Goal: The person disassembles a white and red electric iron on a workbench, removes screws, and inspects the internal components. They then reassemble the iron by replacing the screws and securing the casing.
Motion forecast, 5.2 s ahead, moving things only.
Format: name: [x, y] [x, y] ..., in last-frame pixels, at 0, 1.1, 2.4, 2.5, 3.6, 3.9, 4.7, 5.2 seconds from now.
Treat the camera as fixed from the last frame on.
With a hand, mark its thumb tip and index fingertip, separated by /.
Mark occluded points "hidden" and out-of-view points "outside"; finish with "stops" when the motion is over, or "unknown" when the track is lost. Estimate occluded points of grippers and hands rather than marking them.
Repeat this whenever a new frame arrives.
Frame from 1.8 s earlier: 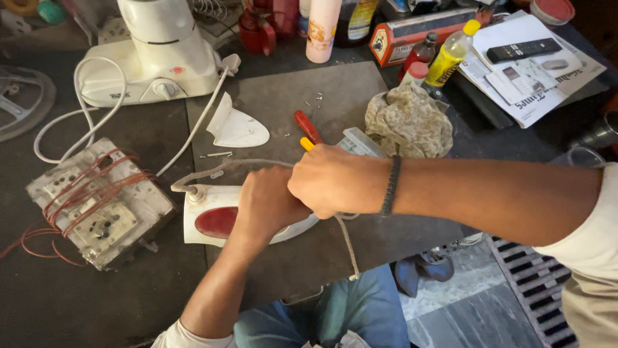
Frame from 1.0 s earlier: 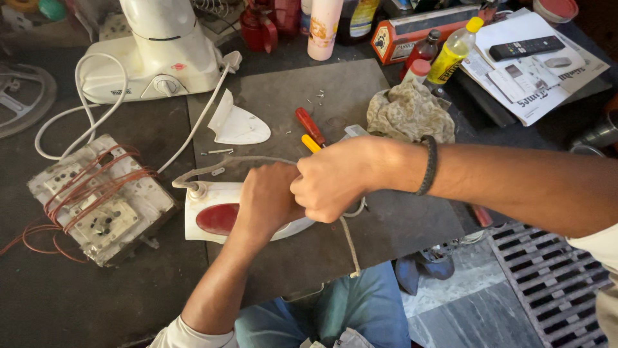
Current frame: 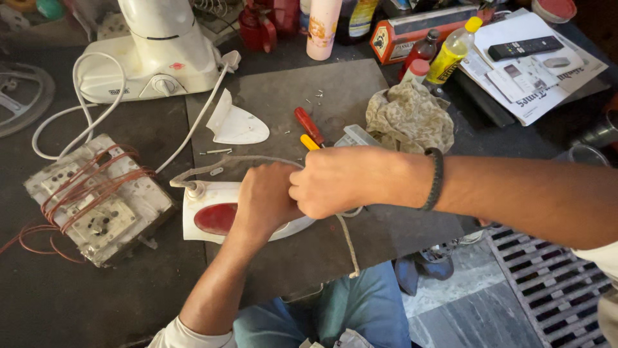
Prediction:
right hand: [318, 196]/[322, 192] [322, 196]/[328, 190] [331, 201]/[328, 196] [327, 198]/[326, 193] [325, 192]/[331, 188] [326, 205]/[331, 200] [315, 200]/[323, 193] [326, 193]/[331, 188]

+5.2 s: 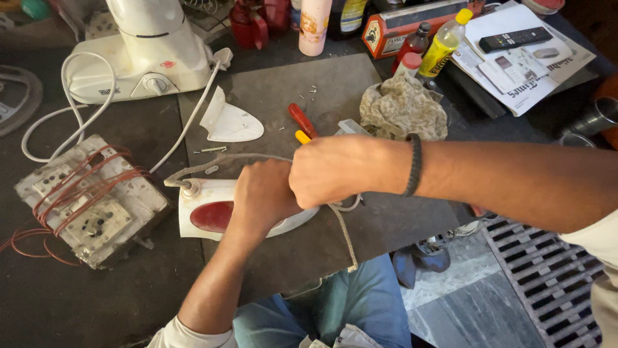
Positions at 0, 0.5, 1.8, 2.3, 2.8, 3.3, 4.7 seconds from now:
right hand: [322, 188]/[326, 182] [314, 184]/[319, 180] [324, 194]/[326, 186] [329, 188]/[326, 181] [316, 199]/[319, 192] [317, 192]/[323, 186] [315, 188]/[315, 180]

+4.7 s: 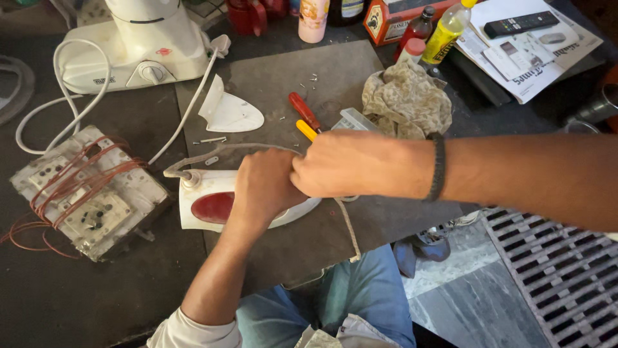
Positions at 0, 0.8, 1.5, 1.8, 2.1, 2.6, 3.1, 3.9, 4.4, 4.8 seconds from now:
right hand: [321, 179]/[320, 171] [331, 175]/[321, 166] [330, 181]/[331, 175] [322, 175]/[327, 171] [329, 188]/[336, 180] [335, 175]/[337, 169] [328, 178]/[332, 171] [331, 175]/[327, 167] [328, 179]/[331, 176] [339, 177]/[336, 170]

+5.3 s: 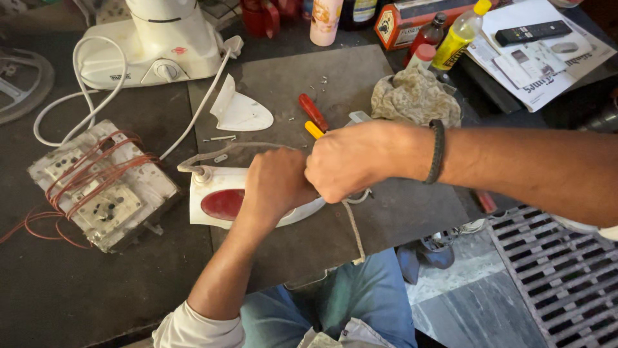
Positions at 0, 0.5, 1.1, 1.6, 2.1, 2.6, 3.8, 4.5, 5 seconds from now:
right hand: [337, 179]/[340, 172] [336, 188]/[338, 181] [339, 176]/[342, 167] [349, 183]/[349, 175] [340, 180]/[341, 169] [345, 178]/[345, 173] [338, 172]/[338, 163] [342, 180]/[344, 174] [348, 178]/[348, 174]

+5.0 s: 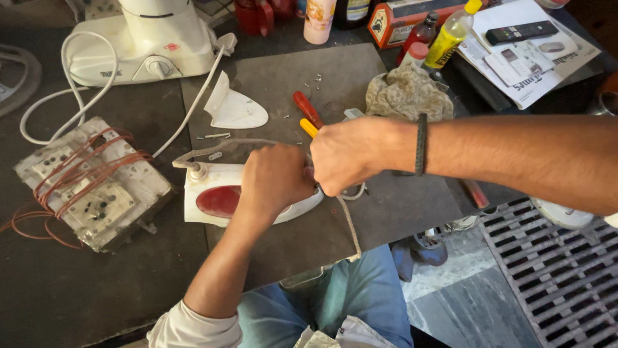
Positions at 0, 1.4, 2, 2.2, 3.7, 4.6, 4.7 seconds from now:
green-handled screwdriver: hidden [312, 112] [299, 133] [300, 136] [303, 143] stops
left hand: [308, 176]/[296, 174] [317, 178]/[309, 173] [316, 192]/[315, 173] [315, 191]/[314, 173] [320, 186]/[315, 148] stops
right hand: [344, 172]/[344, 168] [325, 117]/[334, 112] [308, 145]/[309, 135] [310, 150]/[307, 133] [321, 190]/[324, 182] [326, 199]/[320, 193] [326, 197]/[320, 192]

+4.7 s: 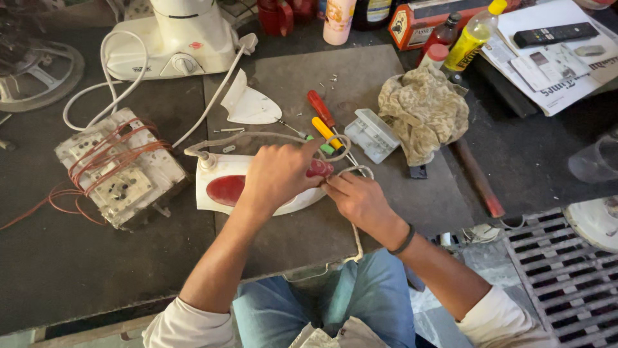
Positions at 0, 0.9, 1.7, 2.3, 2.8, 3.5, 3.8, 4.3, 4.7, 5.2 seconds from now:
left hand: [322, 180]/[318, 143] [321, 181]/[319, 149] [315, 183]/[310, 168] [309, 183]/[308, 170] [268, 201]/[285, 195] [305, 205]/[282, 190] [304, 203]/[283, 184] stops
right hand: [330, 193]/[325, 187] [337, 184]/[335, 171] [326, 188]/[323, 169] [327, 185]/[320, 175] [325, 185]/[320, 168] stops

